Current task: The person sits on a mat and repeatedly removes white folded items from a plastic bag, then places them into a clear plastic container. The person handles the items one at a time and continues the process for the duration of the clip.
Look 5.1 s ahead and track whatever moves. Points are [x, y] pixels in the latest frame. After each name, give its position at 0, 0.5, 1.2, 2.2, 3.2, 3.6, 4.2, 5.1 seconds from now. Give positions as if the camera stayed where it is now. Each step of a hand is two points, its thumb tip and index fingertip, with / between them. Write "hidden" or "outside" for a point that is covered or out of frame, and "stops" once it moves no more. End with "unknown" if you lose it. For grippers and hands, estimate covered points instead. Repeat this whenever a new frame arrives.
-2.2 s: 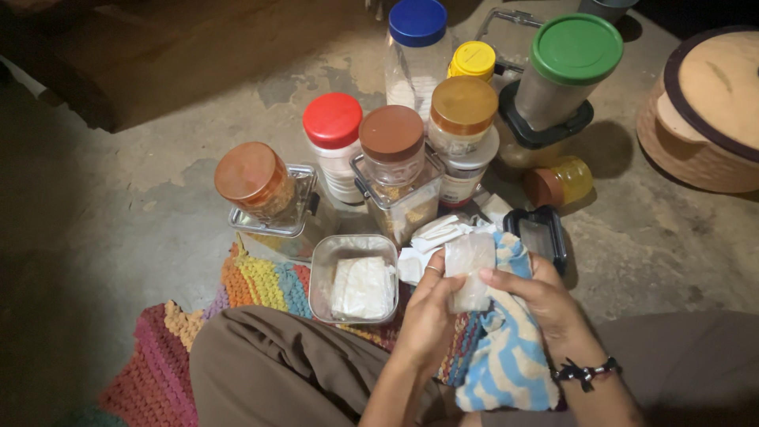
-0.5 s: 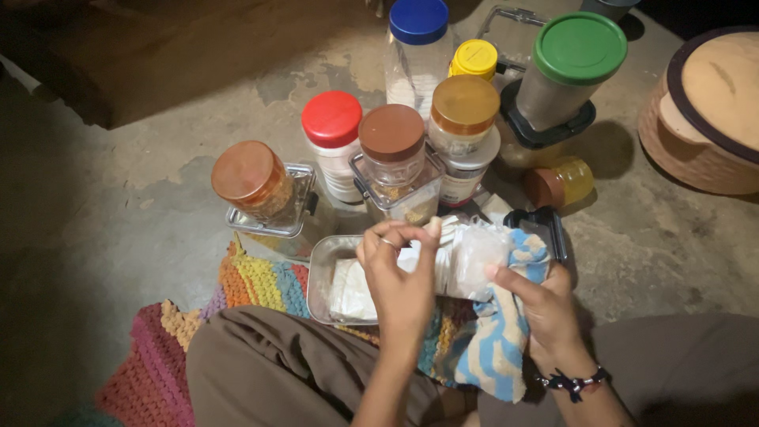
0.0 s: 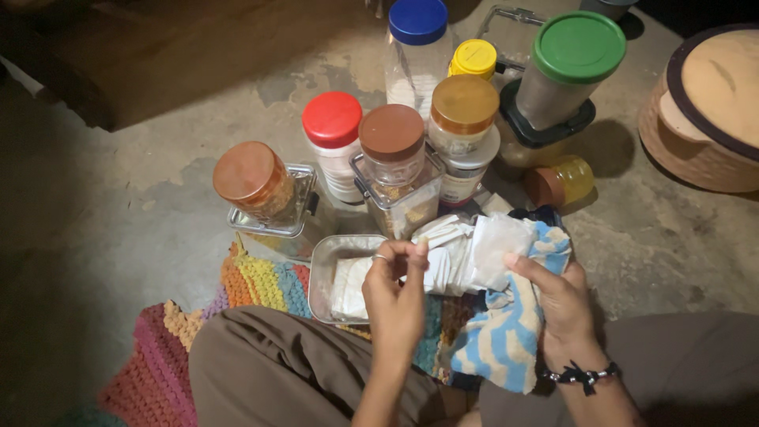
blue and cream striped cloth: [508, 326] [507, 327] [502, 338] [507, 339] [513, 296] [498, 290] [482, 290] [507, 311]
translucent white folded packet: [498, 251] [496, 252] [486, 255] [479, 270] [465, 257] [485, 290] [467, 302] [474, 253]
left hand: [430, 248]/[425, 254] [442, 256]/[439, 255] [483, 294]/[485, 273] [458, 253]/[452, 262] [449, 272]/[448, 247] [474, 307]/[476, 284] [460, 294]/[461, 277] [430, 259]/[444, 239]
right hand: [512, 262]/[515, 236] [509, 262]/[508, 240] [506, 265]/[496, 254] [495, 275]/[491, 243] [520, 264]/[537, 232] [509, 262]/[496, 242] [491, 286]/[479, 269] [506, 267]/[514, 249]

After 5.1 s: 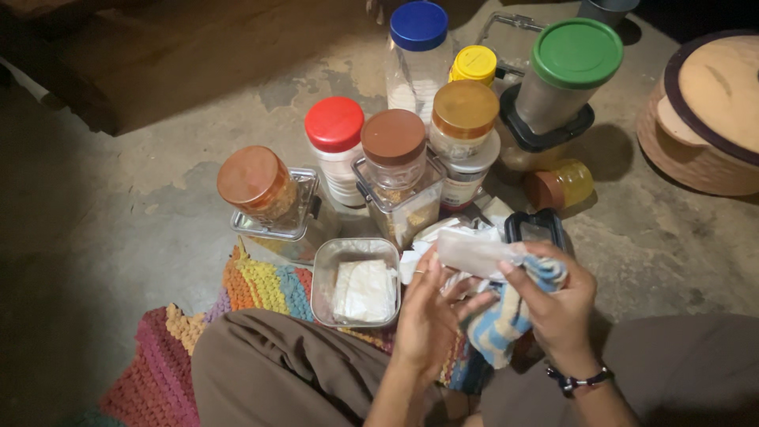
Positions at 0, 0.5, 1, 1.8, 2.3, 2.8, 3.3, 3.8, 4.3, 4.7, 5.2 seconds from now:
blue and cream striped cloth: [508, 311] [512, 304] [513, 299] [475, 294] [446, 268] [461, 274] [501, 269] [490, 293] [481, 313] [510, 351] [510, 351]
translucent white folded packet: [474, 254] [460, 269] [421, 254] [468, 252] [453, 250] [439, 250] [424, 255] [432, 258] [428, 256] [438, 262] [439, 259]
left hand: [431, 260]/[445, 240] [423, 263]/[443, 254] [426, 257]/[428, 243] [462, 284]/[473, 259] [441, 277]/[452, 259] [415, 260]/[436, 251] [402, 259]/[423, 246] [409, 261]/[436, 248] [408, 259]/[431, 247] [413, 257]/[430, 251] [439, 269]/[440, 252]
right hand: [506, 267]/[514, 249] [497, 288]/[501, 258] [512, 296]/[510, 238] [494, 270]/[490, 243] [472, 292]/[457, 270] [480, 302]/[467, 283] [525, 266]/[508, 251] [496, 272]/[476, 258] [495, 275]/[468, 262] [519, 257]/[499, 252] [478, 278]/[474, 264]

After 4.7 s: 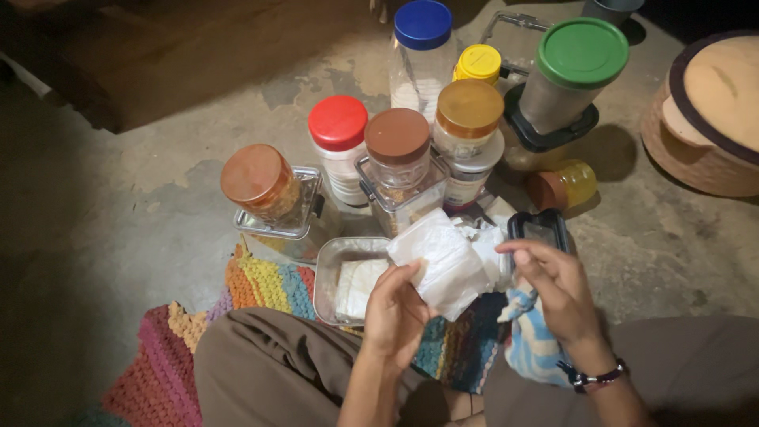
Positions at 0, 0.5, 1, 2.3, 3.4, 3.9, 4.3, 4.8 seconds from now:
translucent white folded packet: [439, 263] [439, 261] [440, 268] [452, 287] [373, 291] [379, 295] [380, 298] [375, 293]
left hand: [414, 259]/[431, 253] [439, 271]/[440, 254] [435, 264]/[442, 256] [444, 296]/[443, 284] [351, 281]/[366, 269] [363, 304]/[368, 294] [360, 312]/[365, 295] [357, 295]/[364, 287]
right hand: [519, 259]/[500, 254] [478, 280]/[475, 266] [476, 277]/[476, 271] [487, 272]/[468, 254] [476, 270]/[461, 268] [479, 266]/[465, 266] [483, 267]/[470, 265] [495, 260]/[482, 260]

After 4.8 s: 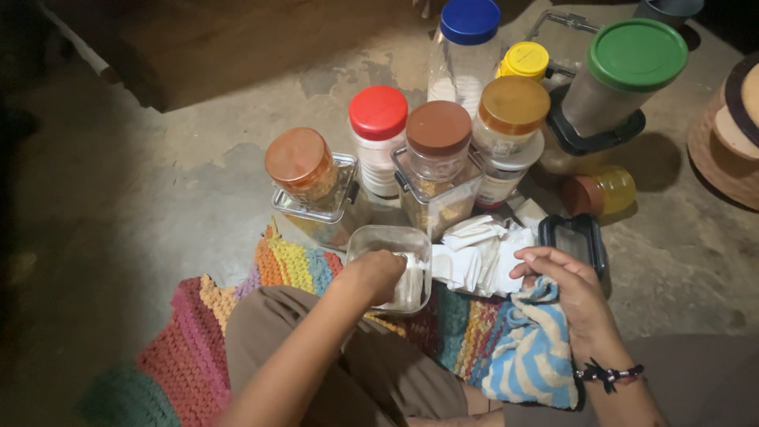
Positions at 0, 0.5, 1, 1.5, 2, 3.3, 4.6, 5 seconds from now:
blue and cream striped cloth: [531, 353] [531, 353] [531, 353] [531, 353] [588, 310] [548, 318] [544, 299] [542, 261]
long white folded sheet: hidden hidden hidden [526, 251] [508, 264] [498, 255] [500, 275] [501, 276]
left hand: [385, 282]/[392, 275] [467, 255]/[466, 245] [480, 242]/[473, 230] [529, 291]/[516, 250] [503, 268]/[503, 259] [492, 254]/[489, 238] [505, 279]/[499, 262] [502, 273]/[500, 256]
right hand: [532, 259]/[518, 258] [547, 251]/[533, 251] [555, 249]/[542, 248] [552, 253]/[539, 249] [625, 227]/[589, 234] [530, 265]/[524, 246] [523, 260]/[515, 240] [526, 269]/[516, 248]

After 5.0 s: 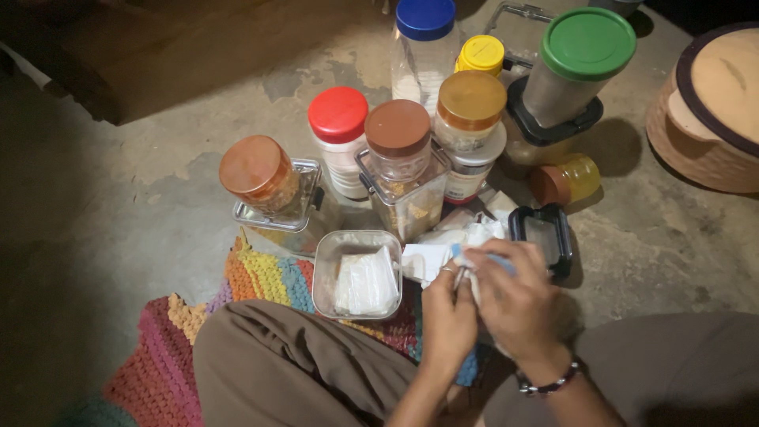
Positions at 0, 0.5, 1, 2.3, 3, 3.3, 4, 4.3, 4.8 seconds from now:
blue and cream striped cloth: [484, 263] [512, 284] [510, 306] [465, 276] [456, 286] [524, 273] [509, 259] [478, 257] [521, 335]
long white folded sheet: [465, 275] [484, 274] [472, 272] [429, 247] [452, 237] [481, 285] [476, 287] [480, 304] [448, 248]
left hand: [465, 272]/[463, 254] [472, 270]/[467, 252] [461, 267]/[459, 247] [444, 270]/[445, 252] [465, 288]/[465, 277] [486, 306]/[487, 283] [478, 308]/[472, 283] [483, 317]/[477, 291] [474, 286]/[459, 251]
right hand: [486, 267]/[474, 247] [518, 247]/[517, 226] [509, 251]/[501, 230] [464, 300]/[442, 270] [484, 293]/[456, 274] [525, 252]/[515, 222] [523, 257]/[505, 234] [496, 258]/[472, 241] [494, 255]/[506, 247]

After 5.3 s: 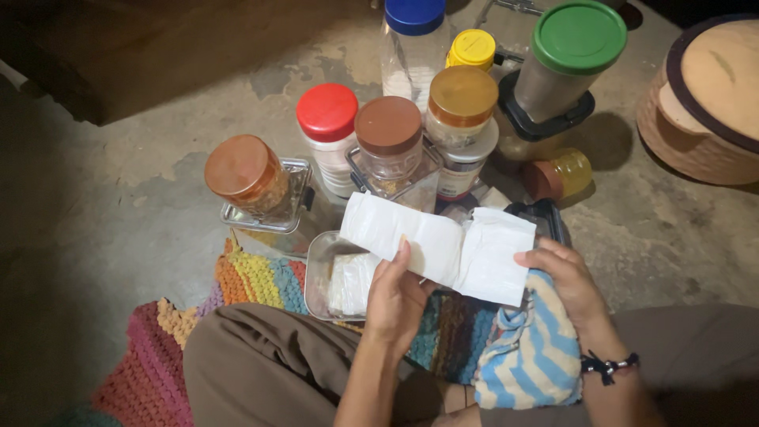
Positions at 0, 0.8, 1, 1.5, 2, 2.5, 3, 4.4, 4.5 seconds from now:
blue and cream striped cloth: [531, 350] [526, 327] [517, 290] [507, 303] [517, 338] stops
long white folded sheet: [439, 247] [432, 251] [427, 252] [424, 256] [440, 257] [459, 245] [457, 246] [455, 266] [454, 269]
left hand: [402, 246]/[428, 236] [463, 269]/[444, 239] [458, 267]/[440, 246] [459, 276]/[446, 252] [450, 278]/[455, 253] [430, 259]/[445, 240] [453, 269]/[446, 238] [420, 238]/[445, 225] [424, 242]/[443, 229]
right hand: [522, 256]/[510, 248] [527, 254]/[521, 231] [522, 266]/[538, 237] [521, 247]/[510, 227] [494, 295]/[492, 223] [490, 276]/[485, 254] [483, 280]/[481, 242] [490, 299]/[460, 270] [486, 302]/[460, 273]

